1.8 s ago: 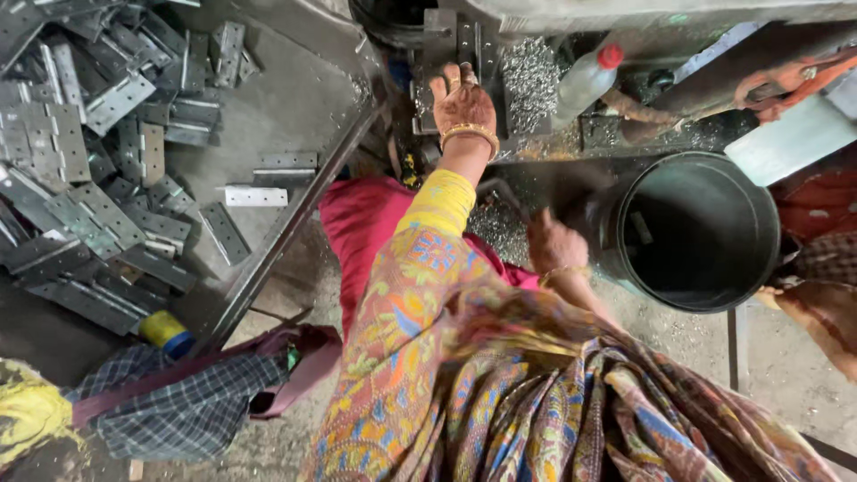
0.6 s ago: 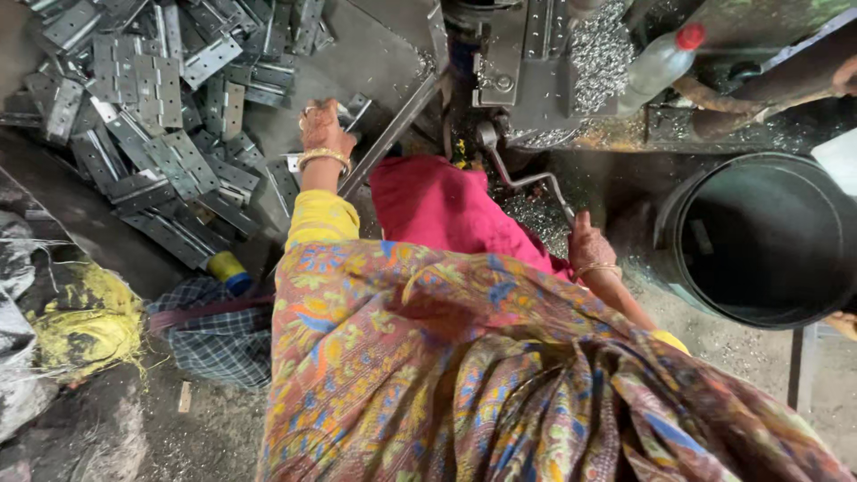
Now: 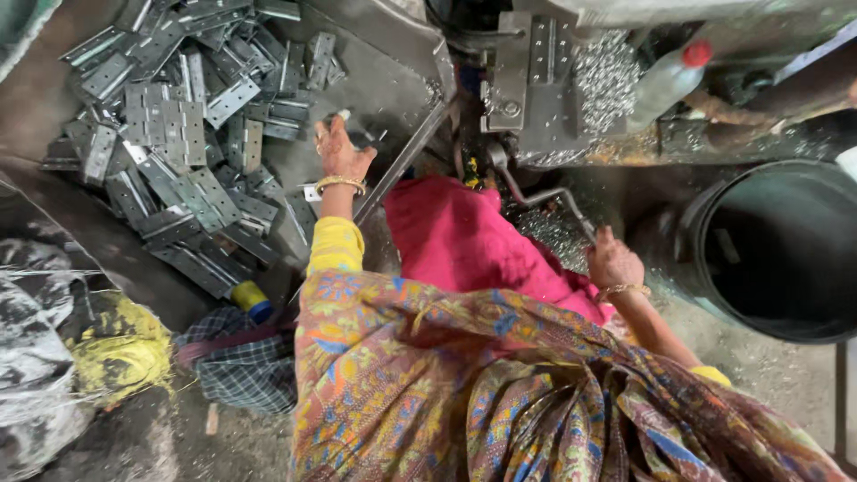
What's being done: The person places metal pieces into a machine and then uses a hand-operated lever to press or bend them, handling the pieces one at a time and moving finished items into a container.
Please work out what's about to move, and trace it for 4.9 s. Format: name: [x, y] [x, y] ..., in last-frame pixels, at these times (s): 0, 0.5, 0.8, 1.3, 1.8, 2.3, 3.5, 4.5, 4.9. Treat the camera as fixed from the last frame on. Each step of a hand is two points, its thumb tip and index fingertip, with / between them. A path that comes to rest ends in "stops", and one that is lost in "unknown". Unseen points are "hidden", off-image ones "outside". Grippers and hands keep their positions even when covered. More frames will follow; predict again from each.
bent metal lever handle: [562, 193] [565, 185] [555, 193] [586, 173] [558, 194] [555, 200] [560, 204] [566, 197] [562, 204]
grey steel hinge: [356, 130] [360, 132] [344, 133] [361, 149] [517, 101] [532, 102] [542, 75] hidden hidden
left hand: [372, 152]/[345, 115] [360, 136]/[341, 116] [360, 142]/[355, 121] [343, 131]/[341, 115] [530, 137]/[518, 106] [534, 133]/[526, 125] [540, 104]/[536, 85] [546, 150]/[533, 131] [548, 136]/[541, 126]
right hand: [587, 248]/[602, 237] [593, 239]/[608, 226] [587, 243]/[603, 230] [608, 228]/[629, 220] [590, 235]/[599, 221] [580, 245]/[593, 239] [583, 254]/[596, 250] [601, 245]/[610, 230] [593, 259]/[604, 254]

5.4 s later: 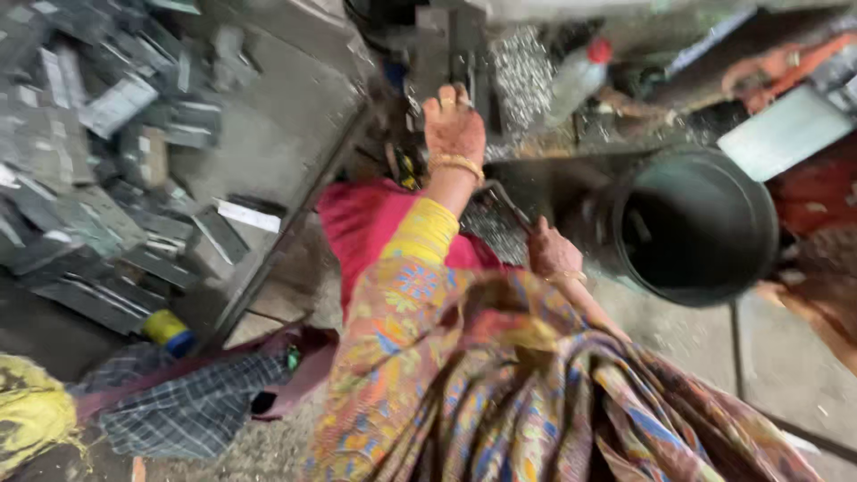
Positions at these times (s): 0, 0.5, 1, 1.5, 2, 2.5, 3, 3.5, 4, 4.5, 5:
bent metal lever handle: [498, 191] [499, 190] [493, 206] [494, 176] [494, 176] [502, 159] [515, 187] [492, 193] [496, 193] [496, 188] [495, 183]
shiny steel hinge: [250, 214] [250, 214] [250, 214] [248, 214] [282, 118] [437, 100] [460, 89] [456, 78] [460, 57] [461, 48] hidden
left hand: [474, 125]/[469, 118] [467, 115]/[461, 113] [465, 106]/[459, 90] [284, 205]/[233, 199] [287, 128]/[268, 120] [435, 108]/[430, 90] [476, 127]/[464, 122] [468, 114]/[460, 101] [461, 100]/[458, 80] [466, 88]/[463, 70] [483, 136]/[465, 93]
right hand: [529, 231]/[543, 222] [531, 246]/[543, 235] [527, 248]/[541, 232] [563, 210]/[603, 178] [561, 225]/[594, 198] [541, 194]/[562, 180] [544, 212]/[555, 203] [532, 242]/[543, 231] [528, 246]/[538, 237] [537, 238]/[543, 231] [542, 234]/[548, 215]

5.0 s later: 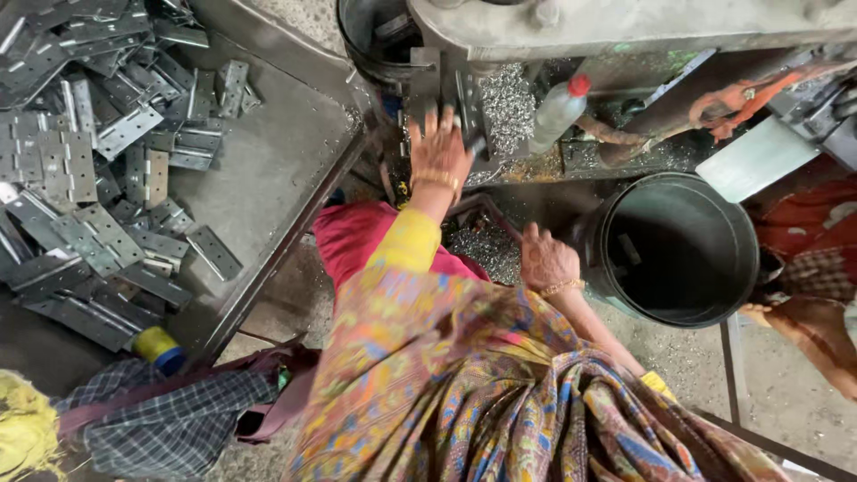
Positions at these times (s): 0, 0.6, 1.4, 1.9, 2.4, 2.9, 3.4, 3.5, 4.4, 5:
bent metal lever handle: [487, 202] [495, 204] [493, 216] [488, 212] [485, 209] [488, 184] [479, 163] [473, 161] [505, 209] [499, 214]
grey steel hinge: [233, 88] [233, 88] [233, 88] [233, 88] [233, 88] [233, 88] [260, 88] [266, 104] [451, 145] [462, 127]
small steel hinge: hidden hidden hidden hidden hidden hidden [291, 90] [299, 102] [303, 132] [303, 132]
left hand: [476, 158]/[458, 118] [474, 169]/[465, 156] [467, 155]/[461, 143] [462, 143]/[459, 141] [452, 148]/[446, 137] [368, 134]/[354, 112] [287, 114]/[289, 114] [291, 129]/[293, 127] [472, 172]/[462, 158] [468, 160]/[462, 148]
right hand: [533, 251]/[538, 233] [536, 243]/[540, 219] [519, 263]/[530, 252] [520, 259]/[529, 251] [524, 259]/[532, 249] [536, 233]/[546, 215] [515, 184]/[528, 175] [490, 186]/[502, 166] [523, 231]/[538, 211] [523, 255]/[540, 248]

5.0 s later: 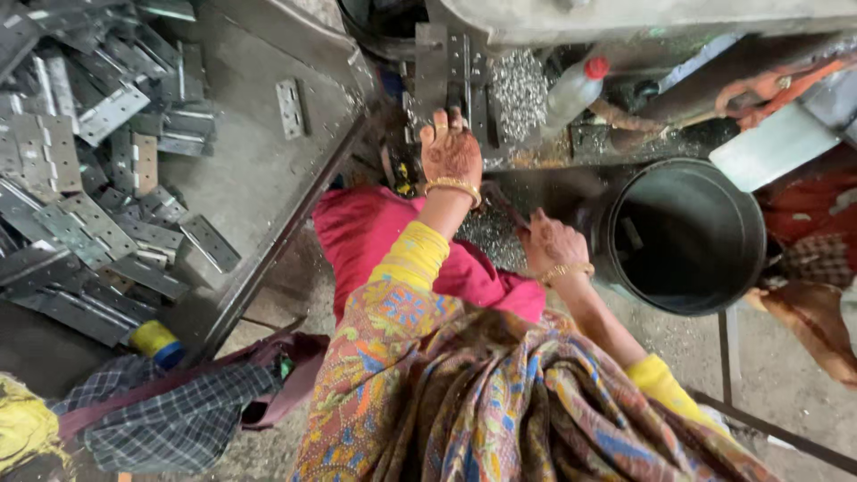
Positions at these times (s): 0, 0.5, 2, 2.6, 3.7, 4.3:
grey steel hinge: [458, 107] [458, 99] [455, 59] hidden hidden hidden
left hand: [465, 138]/[459, 125] [466, 123]/[460, 112] [466, 94]/[462, 82] [495, 112]/[493, 97] [468, 124]/[463, 114] [468, 127]/[464, 127]
right hand: [521, 238]/[539, 230] [514, 244]/[530, 236] [510, 239]/[526, 230] [505, 234]/[524, 213] [509, 241]/[522, 231] [517, 247]/[538, 241]

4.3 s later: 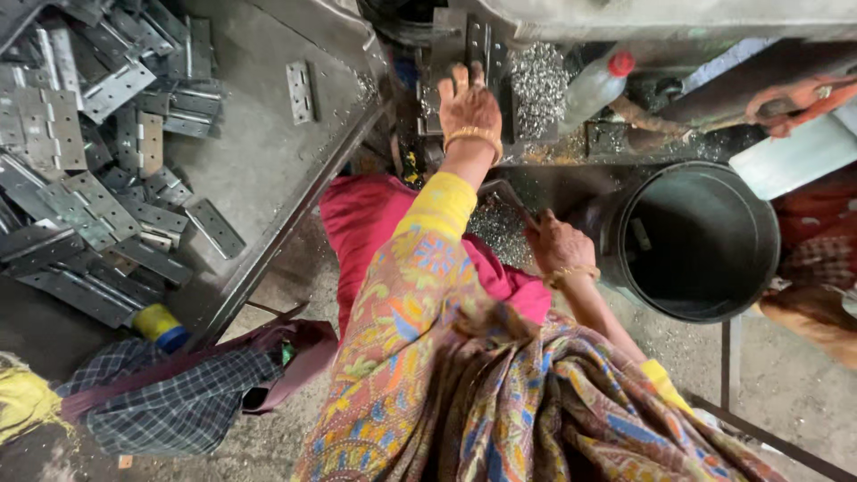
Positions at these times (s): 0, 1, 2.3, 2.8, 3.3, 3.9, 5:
bent metal lever handle: [505, 189] [500, 198] [508, 150] [508, 150] [512, 163] [504, 205] [492, 200]
small steel hinge: [301, 91] [291, 83] [303, 116] [320, 123] [478, 118] [476, 102] [469, 61]
left hand: [482, 117]/[477, 117] [300, 95]/[283, 86] [307, 121]/[309, 91] [316, 144]/[311, 119] [474, 138]/[479, 125] [480, 135]/[477, 116] [476, 97]/[471, 72]
right hand: [523, 241]/[544, 236] [511, 240]/[525, 236] [448, 213]/[453, 176] [435, 218]/[438, 196] [515, 176]/[544, 131] [513, 242]/[528, 238] [511, 242]/[526, 236]

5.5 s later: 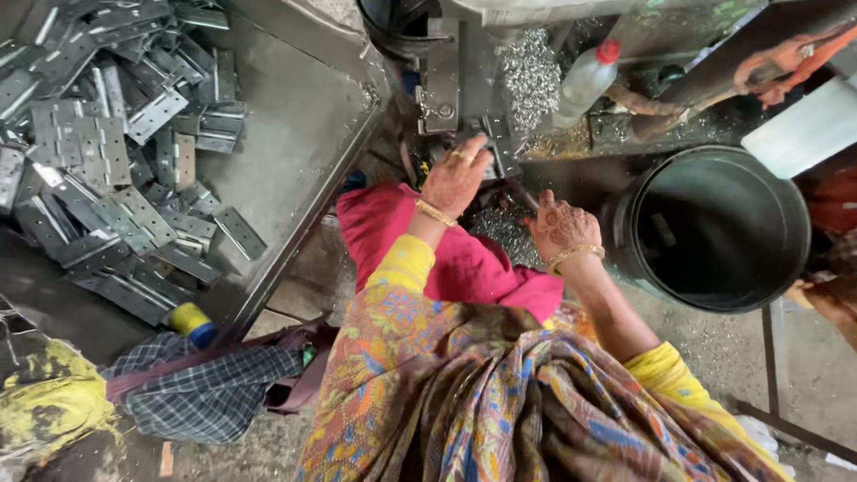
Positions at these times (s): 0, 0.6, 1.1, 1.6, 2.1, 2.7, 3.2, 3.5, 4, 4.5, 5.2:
bent metal lever handle: [517, 190] [511, 183] [508, 188] [503, 191] [503, 189] [505, 188] [500, 183] [507, 191] [494, 161] [497, 158] [502, 166]
dark perforated hinge: [493, 147] [469, 109] [472, 98] [474, 79] [472, 67] [467, 56] [462, 46] [479, 42] stops
left hand: [481, 161]/[485, 148] [471, 136]/[463, 128] [473, 130]/[466, 123] [478, 111]/[472, 94] [472, 112]/[468, 86] [473, 96]/[467, 77] [460, 90]/[456, 77] [460, 89]/[454, 63] [208, 88]/[200, 90] [212, 128]/[156, 136] [297, 171]/[277, 138]
right hand: [525, 223]/[546, 205] [531, 219]/[544, 199] [532, 227]/[545, 223] [523, 236]/[540, 224] [522, 234]/[538, 232] [526, 228]/[544, 222] [519, 223]/[537, 215] [517, 232]/[532, 230] [549, 186]/[562, 189] [553, 194]/[570, 188] [544, 216]/[559, 198]

